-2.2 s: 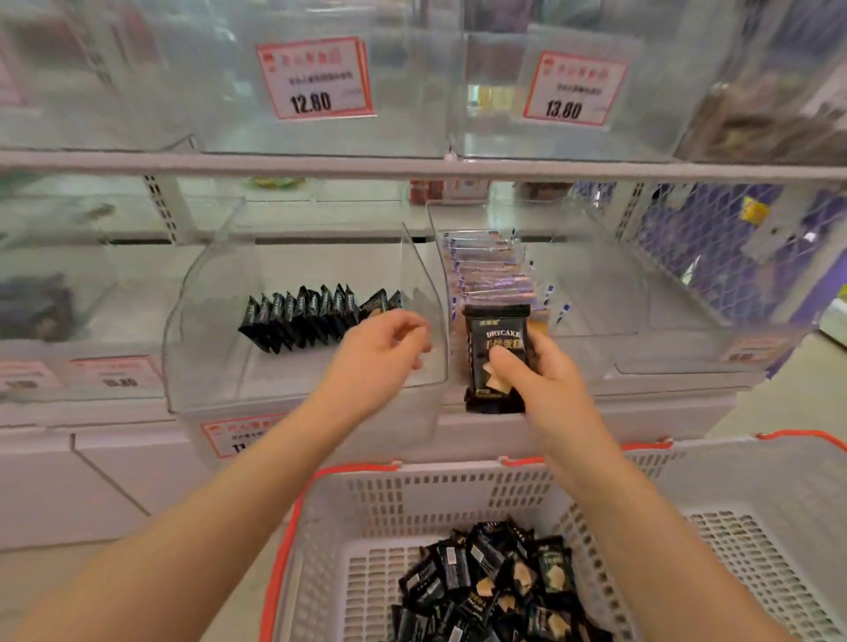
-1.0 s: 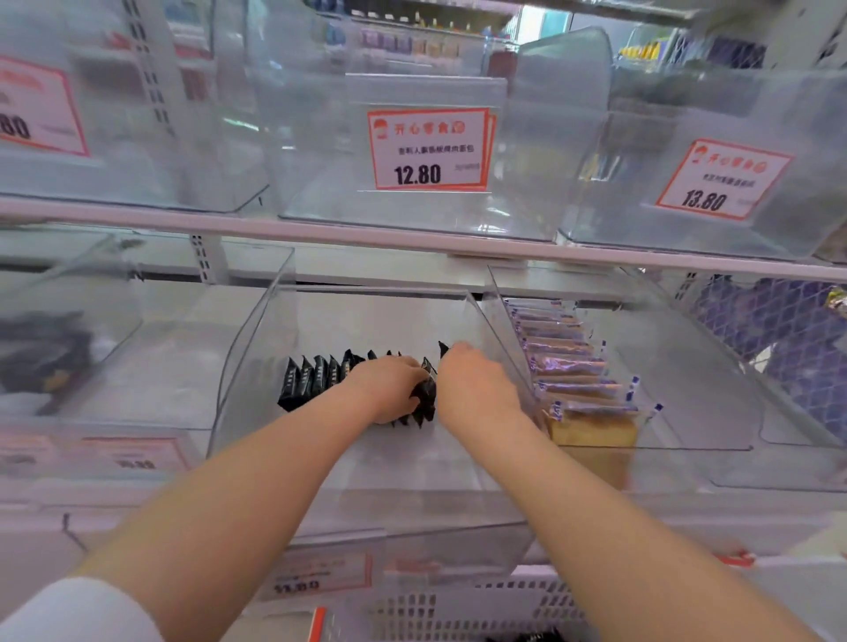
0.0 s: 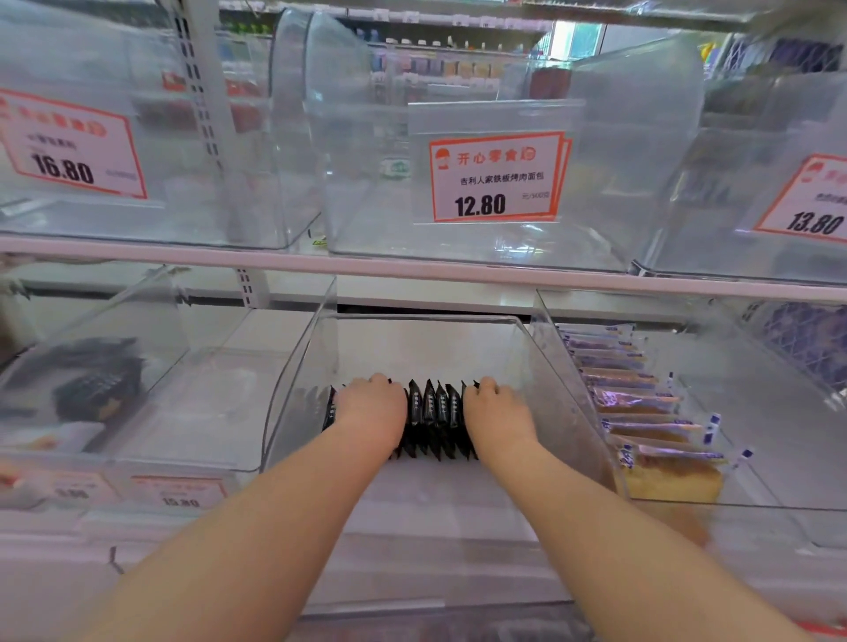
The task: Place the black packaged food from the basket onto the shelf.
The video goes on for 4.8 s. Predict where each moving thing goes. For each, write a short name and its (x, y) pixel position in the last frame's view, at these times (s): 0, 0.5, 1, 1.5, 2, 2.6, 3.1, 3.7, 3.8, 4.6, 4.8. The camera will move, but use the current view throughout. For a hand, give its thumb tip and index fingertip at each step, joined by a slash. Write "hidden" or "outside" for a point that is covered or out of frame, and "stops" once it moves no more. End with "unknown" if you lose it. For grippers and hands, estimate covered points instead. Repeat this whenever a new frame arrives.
small stack of black Drycake packets: (479, 410) (484, 406) (493, 405) (502, 422) stops
left hand: (383, 425)/(385, 389) (356, 418)/(358, 411) (360, 433)/(354, 399) (523, 558)/(515, 514) outside outside outside outside outside outside outside
right hand: (488, 416)/(476, 388) (455, 427)/(451, 385) (457, 425)/(446, 384) outside/(579, 621) outside outside outside outside outside outside outside

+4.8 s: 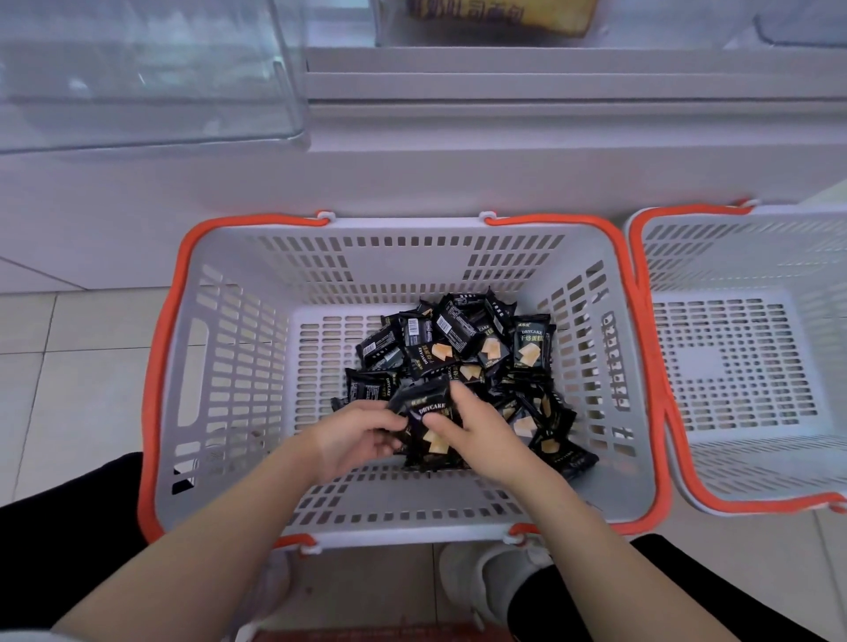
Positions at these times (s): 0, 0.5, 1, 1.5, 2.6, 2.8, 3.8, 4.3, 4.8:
bunch of black Drycake packets: (425, 417) (423, 409) (398, 410) (418, 402) (366, 400) (333, 374) hidden outside outside
left hand: (412, 430)/(419, 424) (433, 404)/(430, 395) (400, 403)/(400, 393) (401, 380)/(396, 378) (376, 382)/(373, 366) (341, 360)/(344, 354) unknown
right hand: (421, 411)/(421, 397) (466, 367)/(461, 366) (519, 357)/(540, 356) (431, 406)/(440, 402) (477, 382)/(476, 388) (413, 354)/(393, 358) unknown

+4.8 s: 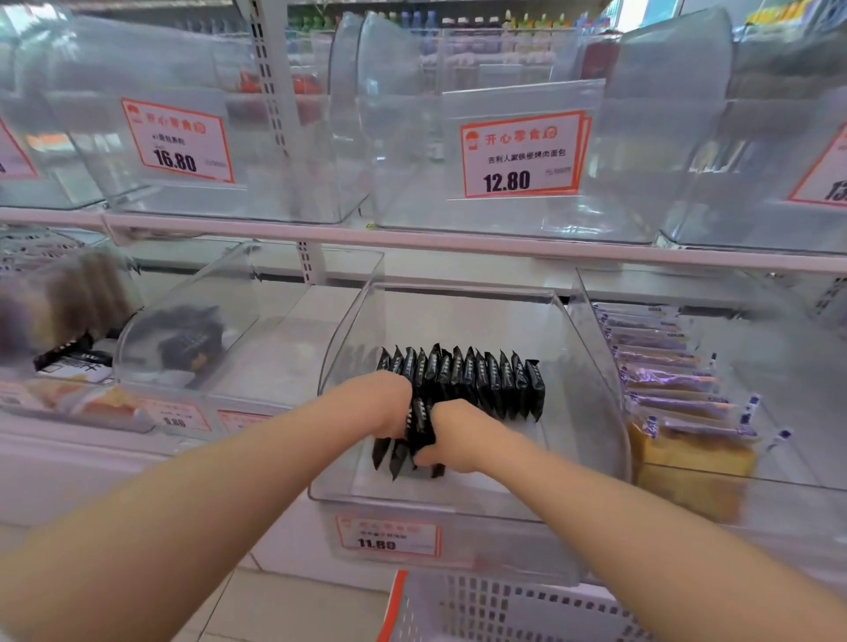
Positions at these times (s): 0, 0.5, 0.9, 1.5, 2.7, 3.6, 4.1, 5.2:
left hand: (397, 424)/(388, 427) (387, 433)/(385, 409) (375, 416)/(378, 406) (568, 541)/(547, 516) outside outside outside outside
right hand: (416, 457)/(443, 453) (404, 447)/(427, 442) (415, 435)/(407, 395) (588, 573)/(583, 575) outside outside outside outside

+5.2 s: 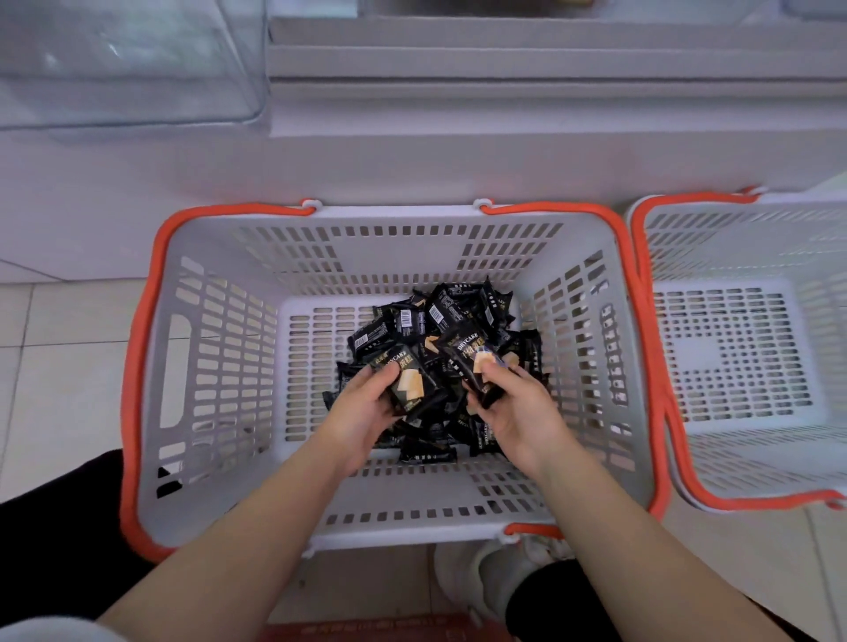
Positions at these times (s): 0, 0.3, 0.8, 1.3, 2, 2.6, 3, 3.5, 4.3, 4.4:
bunch of black Drycake packets: (405, 380) (425, 384) (383, 419) (397, 404) (77, 350) hidden hidden hidden outside outside
left hand: (399, 369)/(404, 364) (409, 364)/(422, 364) (397, 408)/(367, 390) (407, 390)/(399, 376) (14, 341)/(33, 371) unknown
right hand: (478, 362)/(476, 357) (435, 383)/(444, 392) (498, 443)/(517, 426) (498, 456)/(491, 440) (301, 215)/(237, 148) unknown

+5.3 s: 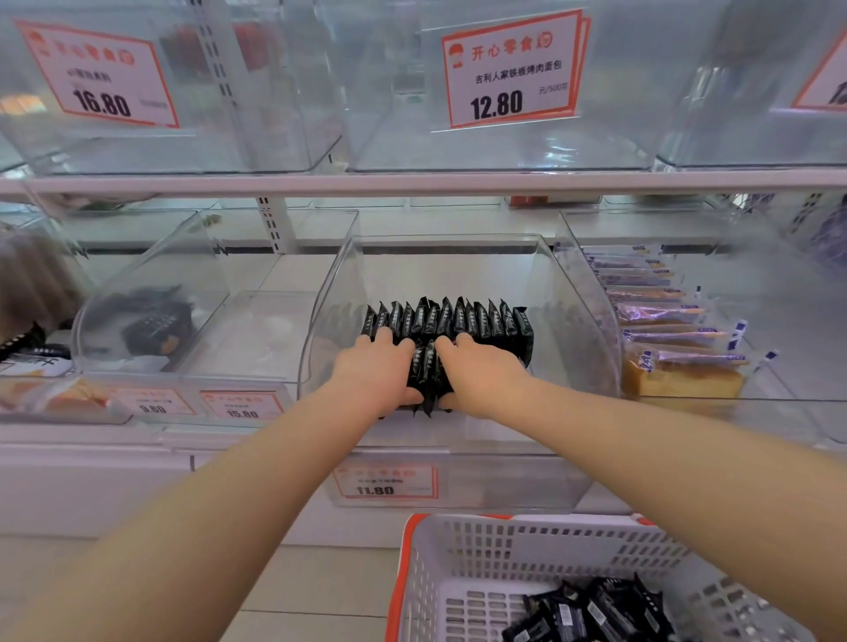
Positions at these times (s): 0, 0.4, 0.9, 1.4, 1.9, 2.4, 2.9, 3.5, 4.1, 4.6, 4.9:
bunch of black Drycake packets: (426, 373) (451, 395) stops
left hand: (420, 391)/(401, 350) (454, 383)/(440, 361) outside/(593, 633) outside outside outside outside outside outside outside/(589, 628) outside
right hand: (440, 397)/(444, 349) (476, 412)/(465, 396) outside outside outside outside outside outside outside outside outside

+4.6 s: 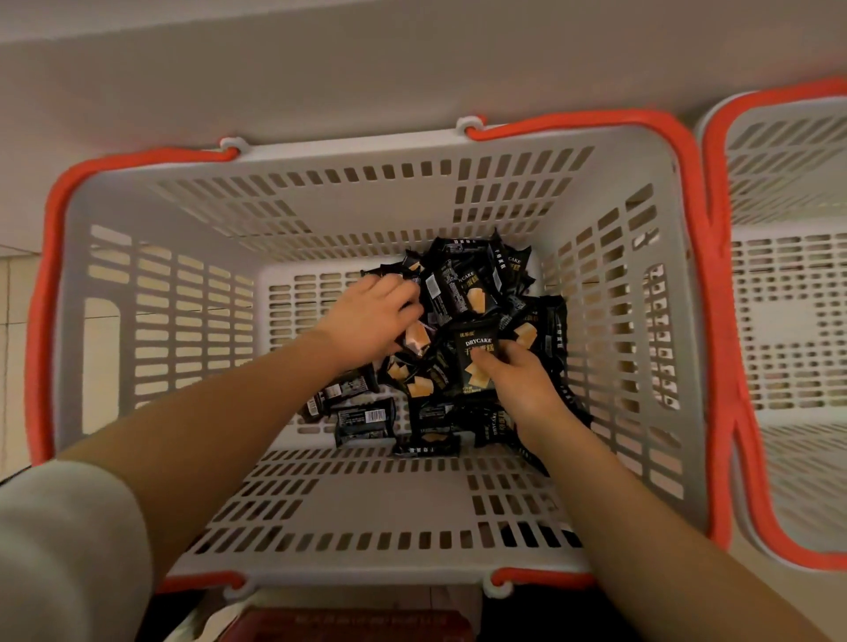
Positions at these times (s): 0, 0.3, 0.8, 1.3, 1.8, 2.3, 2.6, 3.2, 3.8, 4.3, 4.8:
bunch of black Drycake packets: (476, 360) (466, 372) (485, 350) (479, 342) hidden hidden hidden outside outside hidden hidden
single black Drycake packet: hidden hidden hidden (425, 376) hidden hidden hidden outside hidden hidden hidden
left hand: (400, 340)/(425, 298) (409, 410)/(441, 373) (433, 397)/(425, 357) (432, 401)/(423, 357) unknown
right hand: (474, 344)/(469, 341) (456, 357)/(448, 340) (480, 338)/(482, 329) (474, 331)/(470, 328) unknown

